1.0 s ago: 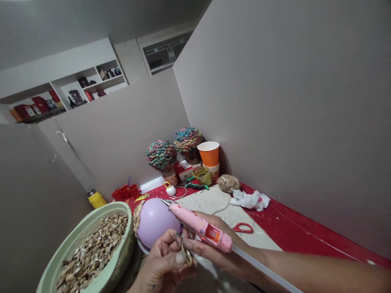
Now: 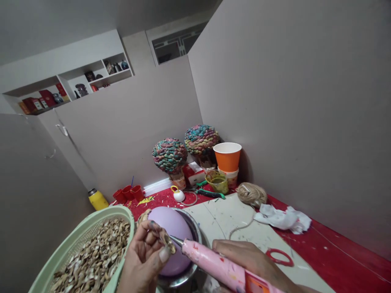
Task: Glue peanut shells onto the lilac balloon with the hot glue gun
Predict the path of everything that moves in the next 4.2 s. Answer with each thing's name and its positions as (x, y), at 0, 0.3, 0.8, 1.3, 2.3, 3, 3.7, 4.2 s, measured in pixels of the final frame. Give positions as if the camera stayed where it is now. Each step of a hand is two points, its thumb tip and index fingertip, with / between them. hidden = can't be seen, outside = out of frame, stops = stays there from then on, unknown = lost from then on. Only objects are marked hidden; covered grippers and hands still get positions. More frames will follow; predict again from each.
left hand: (168, 248)/(157, 228) (169, 244)/(157, 226) (173, 247)/(159, 227) (175, 250)/(160, 228) (173, 249)/(158, 226) (171, 248)/(156, 226) (169, 246)/(152, 224) (164, 245)/(148, 224)
right hand: (208, 291)/(227, 283) outside outside/(232, 288) (206, 292)/(230, 290) (203, 283)/(234, 289) (205, 277)/(235, 290) (208, 274)/(239, 290) (209, 280)/(236, 289)

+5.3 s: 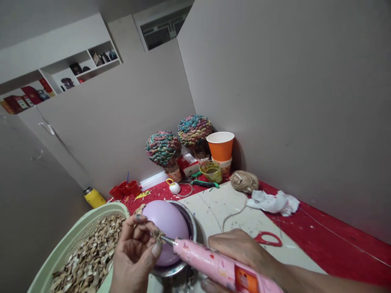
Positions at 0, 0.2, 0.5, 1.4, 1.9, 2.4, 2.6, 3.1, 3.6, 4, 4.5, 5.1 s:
pink hot glue gun: (218, 267) (217, 266) (216, 267) (216, 269) (215, 269) (214, 267) (215, 247) (216, 218) (220, 226) stops
peanut shell: (158, 235) (157, 233) (160, 237) (158, 234) (155, 234) (153, 233) (143, 243) (70, 245) outside (14, 248) (64, 234) (135, 227)
left hand: (161, 239)/(144, 221) (165, 242)/(150, 223) (166, 242)/(151, 223) (156, 238)/(142, 220) (157, 236)/(139, 219) (155, 238)/(137, 218) (144, 245)/(125, 222) (62, 253)/(47, 230) outside (7, 260)/(5, 234) (65, 240)/(55, 222) (133, 234)/(136, 229)
right hand: (201, 272)/(228, 285) (199, 270)/(229, 285) (200, 274)/(227, 281) (198, 276)/(227, 278) (195, 273)/(225, 277) (196, 271)/(219, 276) (198, 248)/(214, 258) (225, 226)/(228, 218) (155, 243)/(148, 189) (164, 257)/(140, 207) (165, 226)/(153, 190) (170, 231)/(154, 190)

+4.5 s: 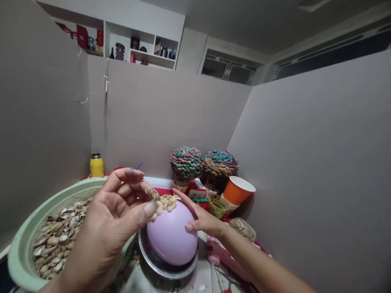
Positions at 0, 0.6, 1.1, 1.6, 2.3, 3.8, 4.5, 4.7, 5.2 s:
peanut shell: (153, 195) (176, 218) hidden hidden (173, 215) (176, 217) (178, 216) (177, 215) (176, 220)
left hand: (157, 202)/(142, 179) (172, 223)/(180, 221) (176, 213)/(186, 218) (173, 214)/(181, 218) (177, 219)/(174, 216) (169, 218)/(181, 220) (170, 219)/(181, 219) (171, 218)/(180, 221) (166, 235)/(180, 226)
right hand: (190, 229)/(173, 189) (195, 236)/(176, 191) (194, 238)/(177, 191) (193, 236)/(177, 190) (194, 236)/(176, 191) stops

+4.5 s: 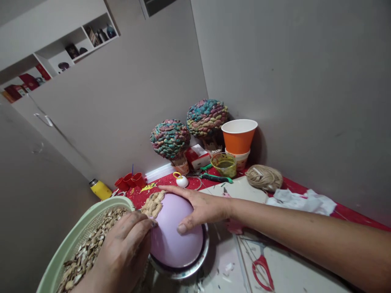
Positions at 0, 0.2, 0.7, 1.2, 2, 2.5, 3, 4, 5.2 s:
peanut shell: (154, 223) (154, 223) (153, 229) (153, 229) (153, 229) (153, 242) (159, 236) (161, 237) (160, 244)
lilac balloon: (175, 230) (175, 229) (175, 230) (170, 232) (172, 242) (163, 250) (169, 246) stops
left hand: (146, 230)/(156, 227) (147, 230)/(155, 230) (148, 251)/(155, 236) (138, 263)/(135, 232) (147, 223)/(149, 208) (151, 227)/(152, 211) (154, 228)/(154, 212) stops
right hand: (180, 238)/(160, 186) (180, 237)/(160, 187) (179, 239)/(160, 187) (181, 236)/(161, 186) (179, 226)/(164, 192) (165, 244)/(153, 247) (168, 242)/(158, 242) (170, 245)/(162, 242) (167, 251)/(163, 247)

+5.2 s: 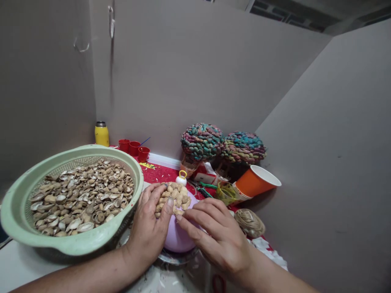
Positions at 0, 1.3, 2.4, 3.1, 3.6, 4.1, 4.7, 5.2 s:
pink hot glue gun: (217, 238) (217, 238) (217, 238) (217, 238) (217, 238) (217, 238) (218, 233) (295, 229)
left hand: (167, 200)/(167, 186) (166, 197)/(166, 187) (177, 210)/(166, 184) (179, 209)/(165, 182) (174, 204)/(164, 181) (173, 203)/(161, 176) (176, 213)/(161, 179) (176, 216)/(163, 180)
right hand: (192, 228)/(178, 221) (198, 233)/(185, 225) (182, 210)/(183, 181) unknown

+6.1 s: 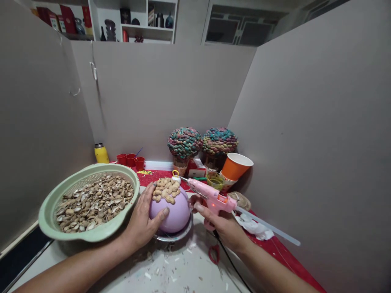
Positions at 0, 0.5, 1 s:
left hand: (164, 208)/(155, 185) (157, 228)/(149, 196) (151, 230)/(140, 199)
right hand: (195, 204)/(193, 204) (196, 199)/(192, 198) (192, 201)/(187, 198)

